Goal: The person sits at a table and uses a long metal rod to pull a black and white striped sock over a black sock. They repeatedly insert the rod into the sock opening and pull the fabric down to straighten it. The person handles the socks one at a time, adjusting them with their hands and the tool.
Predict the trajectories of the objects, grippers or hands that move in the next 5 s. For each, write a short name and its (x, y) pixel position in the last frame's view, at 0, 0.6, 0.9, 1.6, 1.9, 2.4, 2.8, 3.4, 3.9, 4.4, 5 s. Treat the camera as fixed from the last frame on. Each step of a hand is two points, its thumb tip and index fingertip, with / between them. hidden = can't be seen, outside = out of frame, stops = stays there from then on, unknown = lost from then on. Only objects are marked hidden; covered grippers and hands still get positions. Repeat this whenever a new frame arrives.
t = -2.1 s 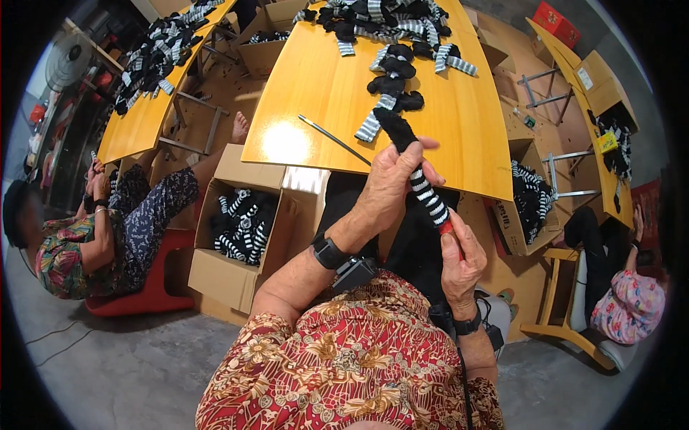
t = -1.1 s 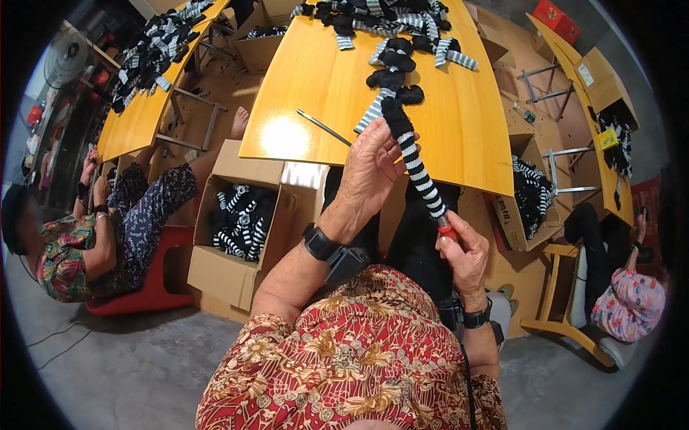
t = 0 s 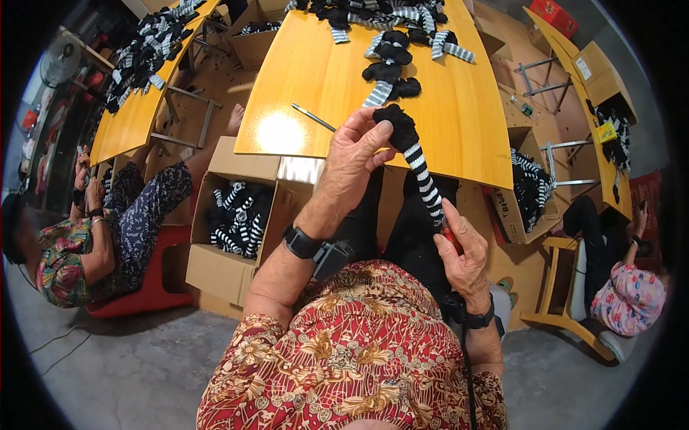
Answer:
black and white striped sock: (415, 157) (410, 149) (404, 160) (414, 156) (409, 163) (412, 159) (409, 159) (411, 180) (424, 183) (423, 170) (427, 167)
metal rod with red handle: (445, 229) (435, 228) (438, 233) (440, 229) (443, 233) (444, 233) (443, 232) (443, 256) (447, 255) (448, 247) (447, 236)
left hand: (385, 125)/(384, 114) (390, 144)/(384, 134) (370, 129)/(375, 125) (385, 141)/(385, 134) (377, 136)/(378, 130) (375, 132)/(374, 123) (363, 128)/(368, 114) (380, 153)/(379, 137) (397, 164)/(396, 152) (391, 141)/(390, 132) (413, 151)/(413, 142)
right hand: (441, 236)/(447, 200) (435, 233)/(437, 198) (440, 240)/(440, 210) (439, 236)/(442, 204) (448, 239)/(447, 210) (441, 239)/(446, 211) (440, 240)/(445, 209) (448, 262)/(446, 227) (459, 255)/(448, 224) (451, 252)/(445, 221) (442, 246)/(449, 215)

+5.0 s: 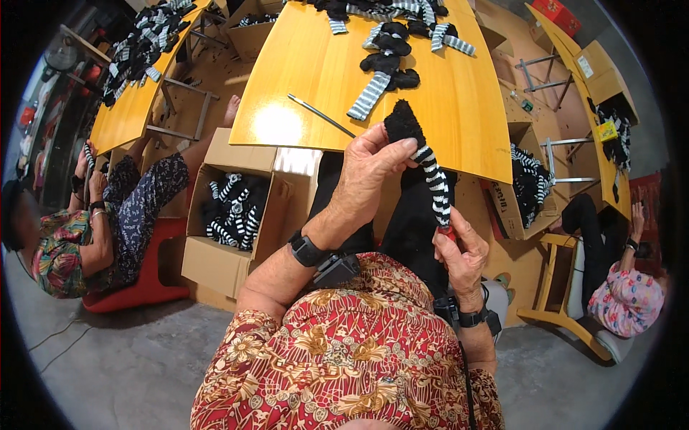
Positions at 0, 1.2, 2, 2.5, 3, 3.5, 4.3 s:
black and white striped sock: (425, 158) (421, 152) (419, 161) (410, 160) (402, 152) (413, 153) (408, 158)
metal rod with red handle: (445, 229) (460, 217) (468, 211) (431, 222) (436, 222) (444, 219) (437, 226)
left hand: (411, 141)/(411, 132) (396, 139)/(403, 125) (399, 145)/(406, 141) (409, 148)/(410, 146) (382, 117)/(383, 117) (367, 126)/(363, 85) (377, 137)/(375, 132)
right hand: (439, 239)/(447, 208) (452, 224)/(455, 206) (468, 223)/(467, 205) (427, 238)/(433, 213) (436, 232)/(439, 208) (446, 238)/(448, 206) (435, 238)/(441, 209)

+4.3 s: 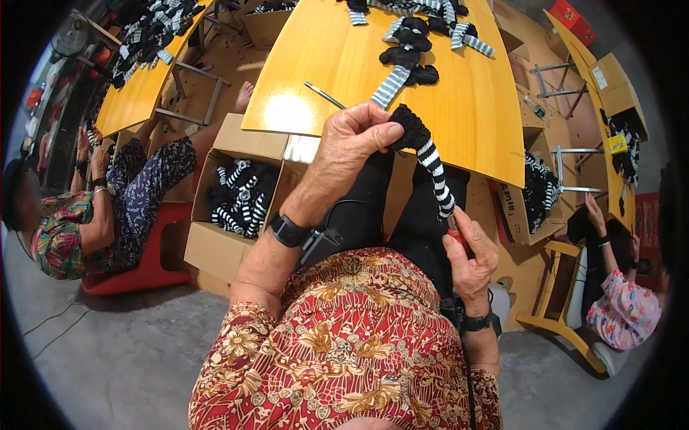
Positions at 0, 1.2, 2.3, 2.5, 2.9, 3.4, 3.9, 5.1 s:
black and white striped sock: (427, 153) (418, 146) (417, 143) (436, 140) (424, 146) (418, 147) (440, 147) (427, 148)
metal rod with red handle: (451, 224) (452, 215) (451, 224) (454, 216) (460, 211) (448, 223) (453, 217) (443, 213)
left hand: (398, 130)/(395, 124) (391, 122)/(393, 114) (384, 120)/(383, 108) (406, 125)/(403, 110) (398, 131)/(402, 112) (393, 116)/(403, 96) (421, 133)/(427, 117) (417, 127)/(418, 125)
right hand: (448, 235)/(456, 207) (453, 223)/(455, 199) (448, 237)/(455, 204) (450, 225)/(460, 196) (466, 225)/(464, 202) (445, 239)/(453, 210) (447, 226)/(460, 200) (438, 225)/(451, 193)

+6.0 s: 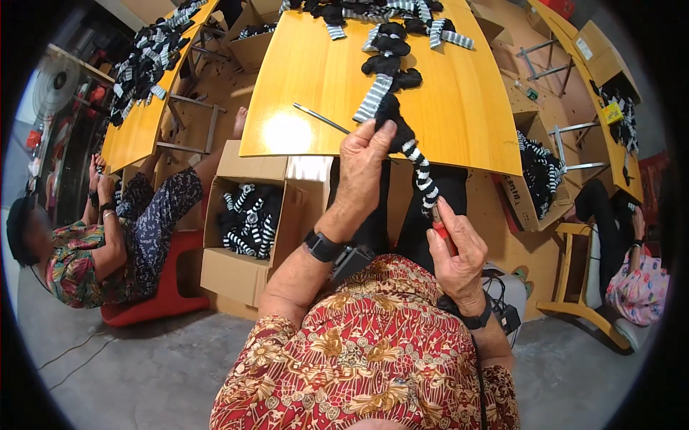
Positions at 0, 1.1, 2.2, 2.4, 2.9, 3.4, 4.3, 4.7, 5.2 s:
black and white striped sock: (410, 148) (418, 143) (419, 160) (424, 163) (404, 158) (365, 134) (392, 153) (364, 155) (363, 147)
metal rod with red handle: (436, 218) (453, 208) (456, 235) (457, 233) (461, 226) (429, 120) (384, 90) stops
left hand: (390, 124)/(397, 120) (394, 128)/(399, 121) (387, 129)/(385, 121) (400, 136)/(400, 135) (378, 125)/(382, 123) (342, 114)/(345, 108) (353, 134)/(354, 125) (355, 159)/(352, 145) (333, 161)/(336, 154)
right hand: (436, 232)/(443, 196) (453, 223)/(455, 190) (458, 248)/(458, 219) (454, 241)/(457, 214) (469, 246)/(468, 215) (453, 154)/(447, 128) (384, 123)/(381, 124) (363, 144)/(361, 139) (361, 139)/(360, 137)

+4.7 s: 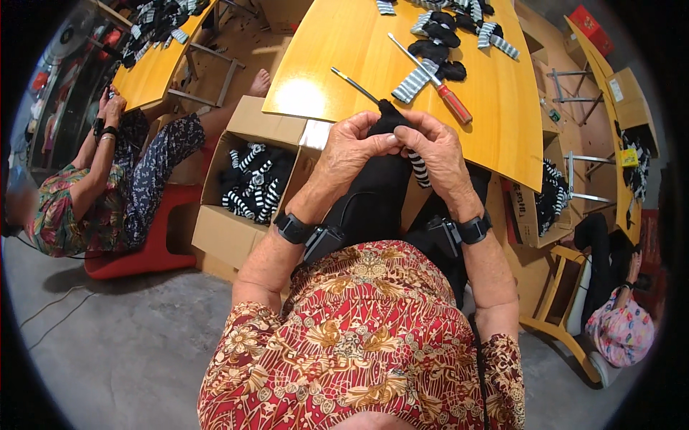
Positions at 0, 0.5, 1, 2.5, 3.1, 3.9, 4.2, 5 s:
black and white striped sock: (404, 138) (404, 128) (408, 127) (360, 141) (362, 140) (385, 130) (388, 122) (413, 125)
metal rod with red handle: (432, 77) (432, 77) (432, 77) (463, 214) (449, 217) (439, 205) (442, 205) (448, 202)
left hand: (395, 139)/(392, 124) (370, 136)/(372, 130) (359, 117)/(376, 124) (341, 118)/(346, 112) (341, 115)/(345, 110) (359, 98)/(366, 95) (370, 95)/(368, 76) (418, 112)/(378, 77)
right hand: (406, 126)/(402, 120) (405, 120)/(402, 118) (410, 139)/(412, 127) (479, 239)/(480, 220) (463, 242)/(464, 223) (448, 230)/(453, 207) (448, 231)/(456, 204) (441, 207)/(453, 175)

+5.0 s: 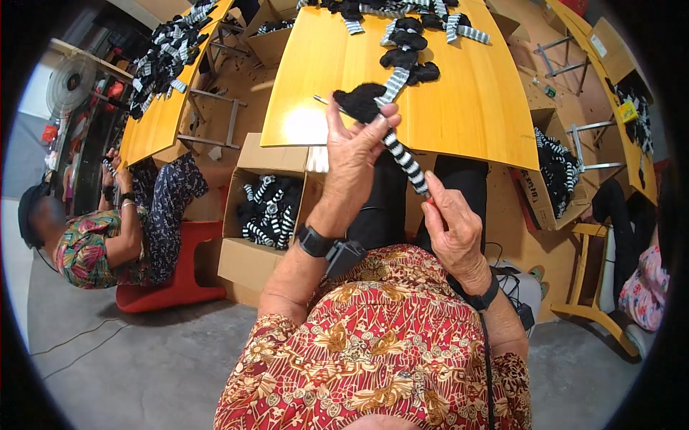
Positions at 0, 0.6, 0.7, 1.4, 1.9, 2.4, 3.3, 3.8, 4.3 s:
black and white striped sock: (385, 133) (386, 150) (389, 146) (386, 159) (393, 157) (380, 157) (248, 191) hidden hidden
metal rod with red handle: (430, 198) (430, 214) (428, 214) (423, 219) (419, 215) (431, 216) (461, 79) (446, 78) (449, 82)
left hand: (385, 120)/(349, 97) (358, 124)/(364, 116) (362, 127)/(367, 119) (360, 127)/(365, 123) (370, 134)/(372, 142) (366, 130)/(376, 129) (248, 192)/(240, 186) (383, 123)/(381, 107) (389, 107)/(383, 100)
right hand: (431, 205)/(432, 171) (435, 217)/(426, 179) (432, 215)/(425, 178) (429, 220)/(420, 185) (425, 217)/(418, 182) (429, 219)/(421, 183) (471, 95)/(473, 84) (455, 91)/(458, 81) (460, 98)/(465, 89)

